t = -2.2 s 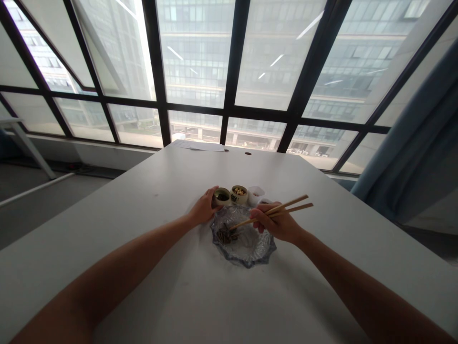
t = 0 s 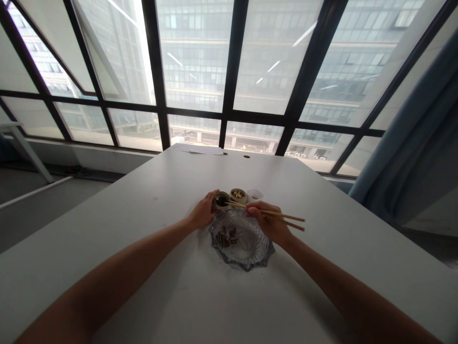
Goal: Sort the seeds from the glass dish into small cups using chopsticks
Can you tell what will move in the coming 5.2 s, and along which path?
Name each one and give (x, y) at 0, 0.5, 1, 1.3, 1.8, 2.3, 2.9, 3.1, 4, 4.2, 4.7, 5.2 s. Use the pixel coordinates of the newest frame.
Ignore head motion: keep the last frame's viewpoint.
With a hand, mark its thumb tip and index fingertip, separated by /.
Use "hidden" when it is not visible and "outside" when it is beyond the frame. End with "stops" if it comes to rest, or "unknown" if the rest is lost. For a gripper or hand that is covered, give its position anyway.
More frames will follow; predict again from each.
pair of wooden chopsticks: (265, 212) (273, 214) (271, 219) (272, 219) (275, 210) (267, 213) (270, 210) (270, 212) (266, 215) (264, 214) (275, 205) (303, 190)
right hand: (250, 207)/(248, 211) (256, 209)/(256, 223) (250, 217)/(256, 232) (249, 217)/(257, 233) (258, 202)/(255, 212) (250, 206)/(247, 211) (253, 202)/(255, 218) (250, 205)/(253, 221) (245, 208)/(248, 222) (246, 204)/(246, 218) (261, 193)/(258, 209) (285, 180)/(287, 197)

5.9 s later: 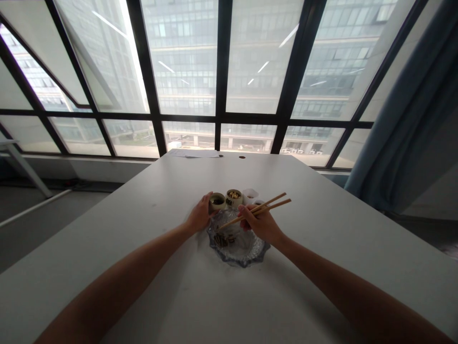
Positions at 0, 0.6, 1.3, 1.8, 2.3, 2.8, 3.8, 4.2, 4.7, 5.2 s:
pair of wooden chopsticks: (254, 212) (289, 186) (266, 210) (259, 221) (257, 219) (262, 206) (264, 202) (255, 217) (255, 219) (258, 215)
right hand: (239, 204)/(239, 218) (272, 177)/(270, 191) (245, 209)/(253, 224) (238, 223)/(248, 235) (235, 218)/(244, 232) (248, 197)/(249, 209) (248, 192)/(247, 207) (234, 216)/(243, 231) (236, 219)/(244, 230) (239, 214)/(250, 226)

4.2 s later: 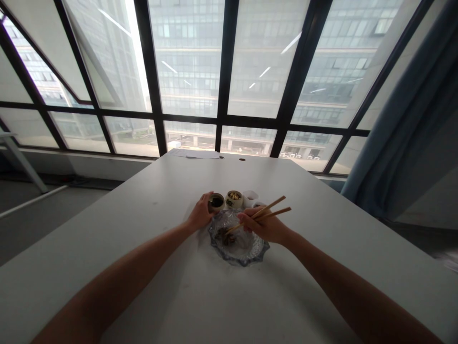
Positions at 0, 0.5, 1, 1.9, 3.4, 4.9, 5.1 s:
pair of wooden chopsticks: (257, 218) (257, 220) (259, 216) (259, 214) (259, 220) (264, 211) (261, 214)
right hand: (237, 216)/(245, 231) (239, 219)/(245, 230) (241, 214)/(251, 227) (243, 211)/(250, 225) (238, 223)/(253, 234) (249, 205)/(252, 218) (245, 210)/(254, 224)

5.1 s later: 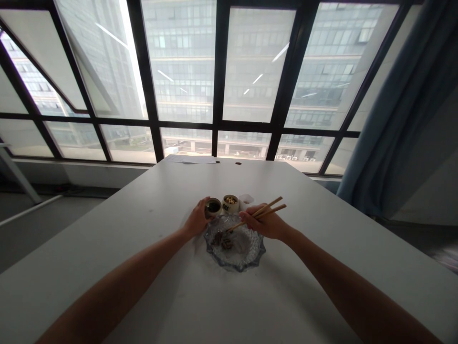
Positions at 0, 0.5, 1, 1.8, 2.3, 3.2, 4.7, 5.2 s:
pair of wooden chopsticks: (255, 217) (256, 218) (251, 222) (251, 225) (264, 210) (258, 215) stops
right hand: (239, 214)/(248, 227) (235, 218)/(245, 232) (234, 220)/(240, 232) (232, 224)/(239, 235) (247, 202)/(244, 213) (243, 215)/(253, 226) (239, 215)/(247, 228) (239, 216)/(246, 229)

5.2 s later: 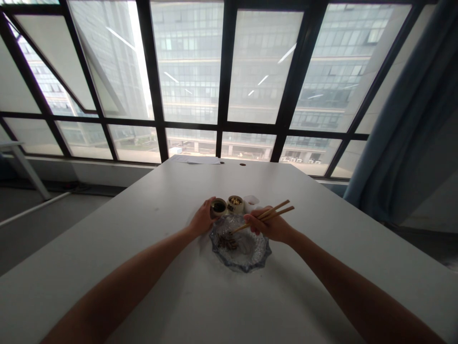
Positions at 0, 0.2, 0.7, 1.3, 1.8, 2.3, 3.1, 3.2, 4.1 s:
pair of wooden chopsticks: (262, 219) (270, 207) (258, 211) (269, 209) (268, 202) (260, 207) stops
scalloped glass dish: (240, 244) (240, 244) (240, 244) (240, 244) (240, 244) (240, 265) stops
right hand: (246, 217)/(252, 230) (258, 198)/(253, 208) (244, 204)/(244, 214) (255, 199)/(251, 210) (255, 193)/(256, 207) (245, 203)/(252, 215) stops

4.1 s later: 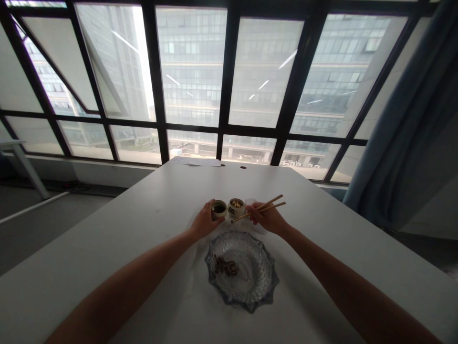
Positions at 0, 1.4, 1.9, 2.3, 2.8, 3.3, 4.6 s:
pair of wooden chopsticks: (258, 210) (270, 208) (261, 211) (264, 212) (265, 214) (285, 196) (266, 215)
scalloped glass dish: (242, 269) (242, 269) (240, 250) (244, 236) stops
right hand: (246, 207)/(251, 218) (257, 195)/(255, 213) (249, 205)/(254, 220) (250, 206)/(251, 220) (246, 213)/(254, 225) (278, 184)/(273, 197) (250, 213)/(256, 225)

